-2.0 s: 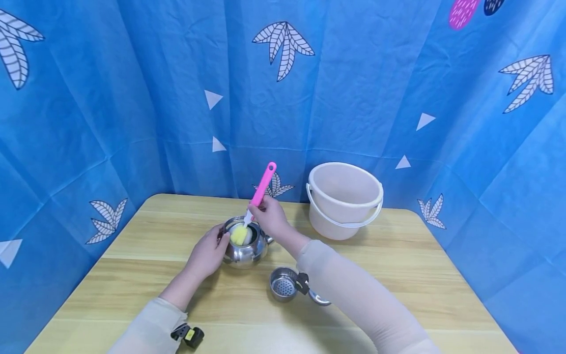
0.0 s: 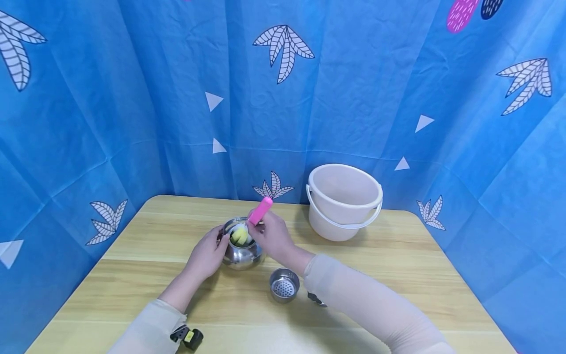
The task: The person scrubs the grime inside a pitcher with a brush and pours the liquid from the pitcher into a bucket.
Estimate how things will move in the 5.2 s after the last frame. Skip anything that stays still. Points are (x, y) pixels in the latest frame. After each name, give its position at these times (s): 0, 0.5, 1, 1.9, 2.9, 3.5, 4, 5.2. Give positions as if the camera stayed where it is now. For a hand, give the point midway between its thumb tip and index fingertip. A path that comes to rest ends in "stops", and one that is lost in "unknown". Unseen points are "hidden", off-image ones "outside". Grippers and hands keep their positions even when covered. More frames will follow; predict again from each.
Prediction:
sponge brush with pink handle: (253, 220) (249, 224) (245, 229) (230, 225) (227, 217) (236, 208) (243, 207) (252, 205)
right hand: (243, 223) (240, 226) (237, 231) (226, 232) (222, 226) (227, 213) (233, 209) (242, 205)

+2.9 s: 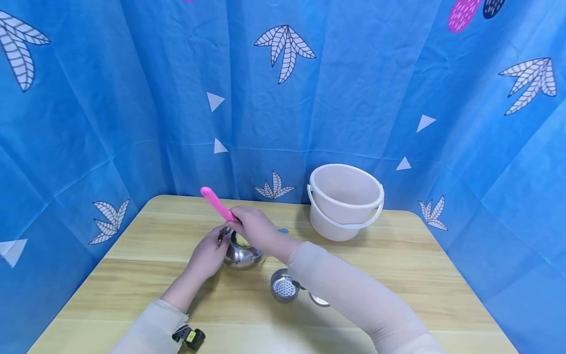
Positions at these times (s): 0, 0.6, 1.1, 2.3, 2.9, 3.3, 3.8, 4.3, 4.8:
sponge brush with pink handle: (228, 216) (237, 208) (244, 207) (253, 205) (254, 206) (254, 206) (258, 206) (260, 205) (263, 202)
right hand: (223, 226) (228, 213) (234, 208) (243, 205) (245, 205) (245, 205) (249, 204) (253, 200) (255, 196)

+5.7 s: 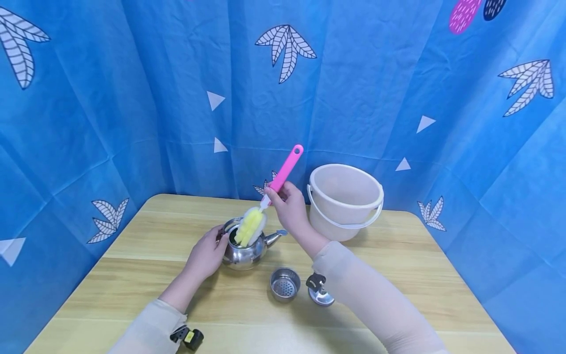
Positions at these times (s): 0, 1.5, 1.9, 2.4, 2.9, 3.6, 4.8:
sponge brush with pink handle: (269, 197) (303, 194) (316, 193) (331, 197) (349, 201) (368, 207) (392, 224)
right hand: (263, 187) (299, 182) (313, 183) (328, 186) (347, 190) (369, 196) (393, 215)

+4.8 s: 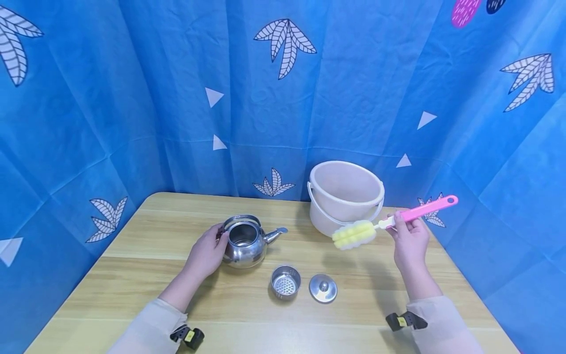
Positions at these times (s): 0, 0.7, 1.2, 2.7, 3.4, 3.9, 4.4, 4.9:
sponge brush with pink handle: (393, 221) (395, 232) (392, 239) (389, 253) (385, 255) stops
right hand: (394, 212) (398, 223) (397, 230) (392, 251) (391, 254) (393, 256) unknown

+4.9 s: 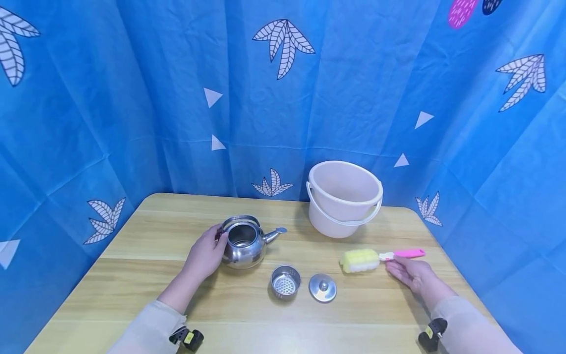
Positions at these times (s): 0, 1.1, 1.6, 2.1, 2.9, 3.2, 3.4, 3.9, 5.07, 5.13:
right hand: (393, 257) (396, 234) (386, 227) (379, 219) (356, 207) (347, 204) (342, 203) (330, 201) (300, 207) (299, 208)

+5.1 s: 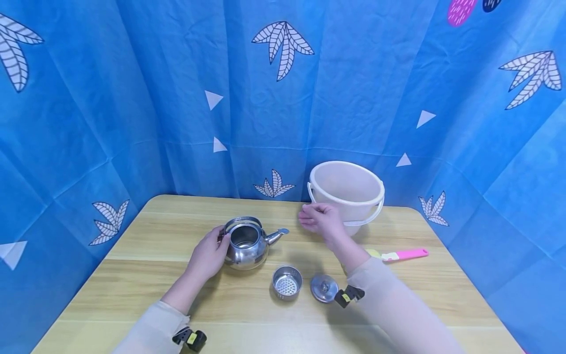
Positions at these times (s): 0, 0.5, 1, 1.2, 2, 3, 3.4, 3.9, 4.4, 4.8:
right hand: (299, 209) (290, 213) (282, 219) (281, 221) (276, 230) (270, 237) stops

